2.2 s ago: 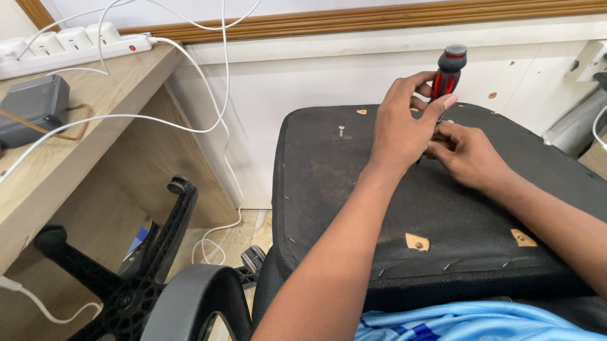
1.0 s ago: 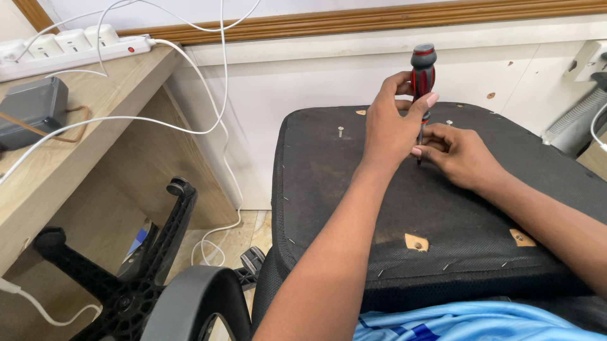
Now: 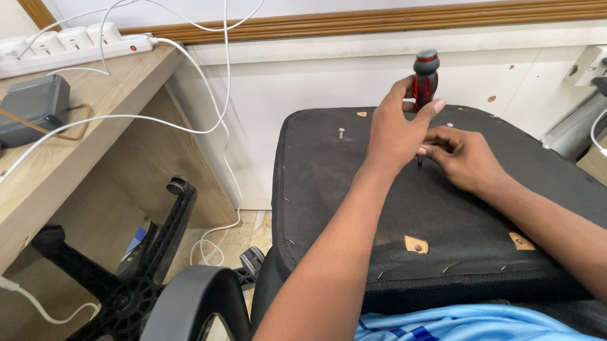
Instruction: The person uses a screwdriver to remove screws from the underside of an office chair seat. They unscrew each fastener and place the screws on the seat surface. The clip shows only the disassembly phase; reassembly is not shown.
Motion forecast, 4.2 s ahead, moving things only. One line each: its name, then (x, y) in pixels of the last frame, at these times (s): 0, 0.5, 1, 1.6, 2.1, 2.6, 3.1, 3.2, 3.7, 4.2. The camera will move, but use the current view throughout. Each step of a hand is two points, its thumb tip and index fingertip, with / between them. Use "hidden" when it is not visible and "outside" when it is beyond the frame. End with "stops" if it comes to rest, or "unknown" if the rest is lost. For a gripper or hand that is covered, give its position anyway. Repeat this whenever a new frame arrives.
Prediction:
left hand: (438, 107)/(416, 85) (435, 98)/(421, 71) (436, 102)/(426, 70) (443, 104)/(420, 94) (441, 105)/(422, 85) (445, 96)/(427, 67) (445, 98)/(423, 74) (438, 99)/(421, 74) (437, 96)/(422, 72) (436, 103)/(418, 78)

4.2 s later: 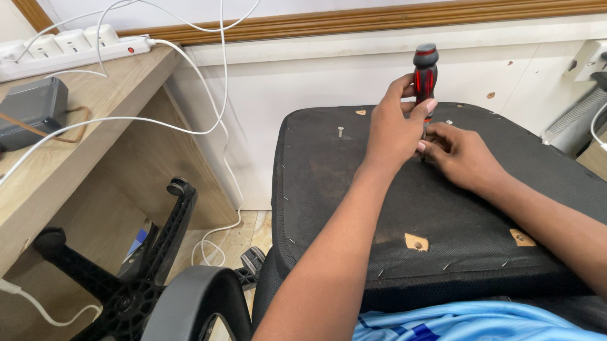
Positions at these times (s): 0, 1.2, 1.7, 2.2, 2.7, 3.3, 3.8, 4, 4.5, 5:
red and black screwdriver: (425, 96) (422, 101) (414, 100) (420, 99) (428, 99) (419, 106) (421, 103) (423, 104) (425, 103) (413, 108)
metal screw: (423, 159) (424, 160) (426, 161) (429, 160) (429, 158) (432, 158) stops
left hand: (434, 101)/(416, 76) (437, 104)/(412, 80) (428, 97)/(415, 73) (432, 96)/(417, 67) (437, 96)/(422, 64) (440, 110)/(422, 98) (433, 108)/(422, 83) (433, 109)/(418, 93) (434, 105)/(412, 89) (436, 107)/(407, 104)

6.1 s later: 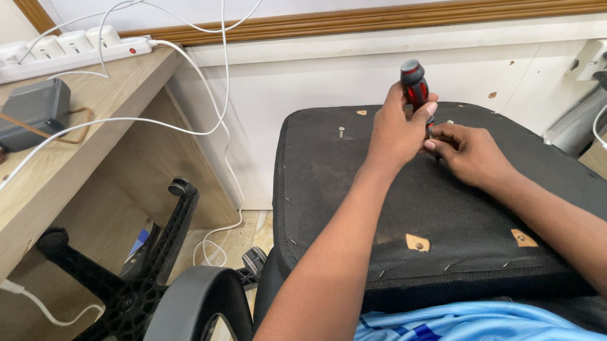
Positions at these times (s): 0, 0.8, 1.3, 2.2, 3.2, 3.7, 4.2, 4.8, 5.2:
red and black screwdriver: (421, 103) (422, 111) (416, 107) (419, 97) (404, 99) (390, 103) (408, 96) (400, 97) (398, 98)
metal screw: (437, 158) hidden hidden hidden hidden hidden hidden (409, 158) (413, 158)
left hand: (437, 100)/(421, 84) (449, 108)/(419, 94) (441, 101)/(408, 96) (427, 100)/(409, 68) (419, 90)/(396, 56) (402, 97)/(388, 67) (422, 97)/(405, 60) (416, 99)/(398, 73) (414, 95)/(398, 76)
right hand: (428, 144)/(427, 138) (432, 143)/(426, 137) (423, 147)/(417, 141) (419, 148)/(418, 149) (411, 146)/(403, 136) (403, 148)/(395, 139) (407, 146)/(405, 139) (403, 144)/(407, 134) (404, 142)/(404, 132)

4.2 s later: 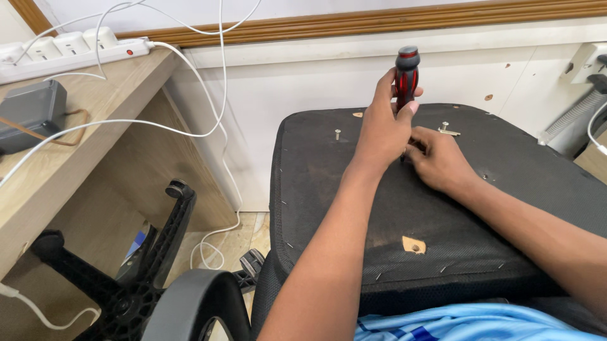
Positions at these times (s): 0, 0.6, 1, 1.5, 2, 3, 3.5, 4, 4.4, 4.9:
red and black screwdriver: (405, 98) (397, 99) (395, 100) (397, 99) (389, 105) (398, 106) (406, 108) (409, 107) (408, 106) (413, 105)
left hand: (418, 99)/(402, 62) (412, 100)/(395, 75) (410, 96)/(395, 77) (405, 102)/(388, 80) (403, 102)/(387, 94) (416, 102)/(395, 92) (421, 105)/(406, 90) stops
right hand: (404, 148)/(402, 140) (400, 145)/(404, 136) (400, 143)/(400, 134) (401, 145)/(402, 136) (402, 144)/(404, 133) (409, 143)/(406, 138) (416, 137)/(413, 131) stops

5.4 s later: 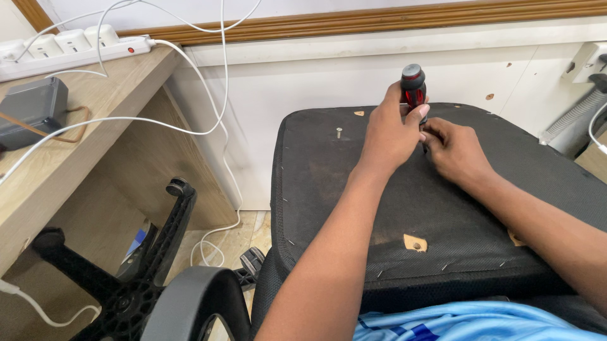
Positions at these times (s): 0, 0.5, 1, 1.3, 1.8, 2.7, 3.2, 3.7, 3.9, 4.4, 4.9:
red and black screwdriver: (416, 104) (412, 106) (397, 102) (385, 100) (388, 101) (378, 98) (387, 97) (385, 96) (382, 99) (381, 102) (387, 97)
left hand: (431, 102)/(416, 84) (425, 106)/(405, 94) (416, 97)/(389, 79) (403, 90)/(374, 78) (405, 91)/(376, 75) (393, 87)/(371, 62) (397, 93)/(381, 59) (395, 92)/(379, 74) (399, 88)/(380, 73) (402, 80)/(385, 64) (399, 92)/(384, 75)
right hand: (422, 136)/(421, 133) (419, 139)/(421, 133) (405, 148)/(404, 141) (397, 147)/(399, 130) (399, 148)/(399, 142) (389, 140)/(383, 133) (395, 138)/(391, 131) stops

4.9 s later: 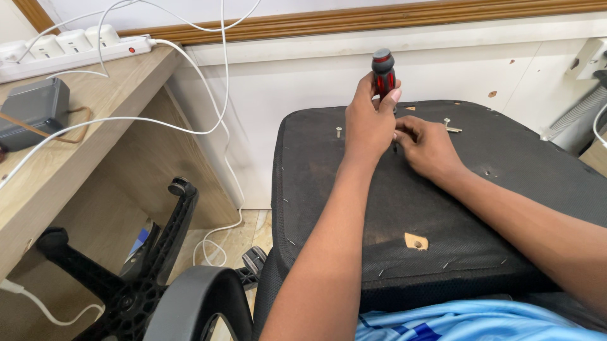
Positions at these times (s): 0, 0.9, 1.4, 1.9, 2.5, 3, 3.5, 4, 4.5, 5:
red and black screwdriver: (386, 96) (380, 101) (381, 105) (336, 123) (367, 139) (356, 114) (324, 106) (339, 106) (339, 101) (343, 99)
metal screw: (396, 149) (395, 149) hidden hidden hidden (477, 128) stops
metal screw: (453, 130) (453, 130) (453, 130) (451, 129) (452, 132) (425, 121) (398, 142) (402, 140) (399, 141) (399, 146)
left hand: (398, 90)/(383, 73) (401, 96)/(382, 100) (406, 100)/(383, 106) (335, 90)/(340, 106) (376, 114)/(373, 121) (351, 100)/(335, 95) (318, 96)/(299, 94) (333, 93)/(314, 91) (334, 87)/(312, 80) (344, 85)/(319, 79)
right hand: (395, 134)/(391, 128) (392, 138)/(392, 131) (390, 140)/(389, 136) (444, 133)/(451, 126) (447, 135)/(456, 133) (425, 125)/(425, 120) (393, 148)/(387, 142) stops

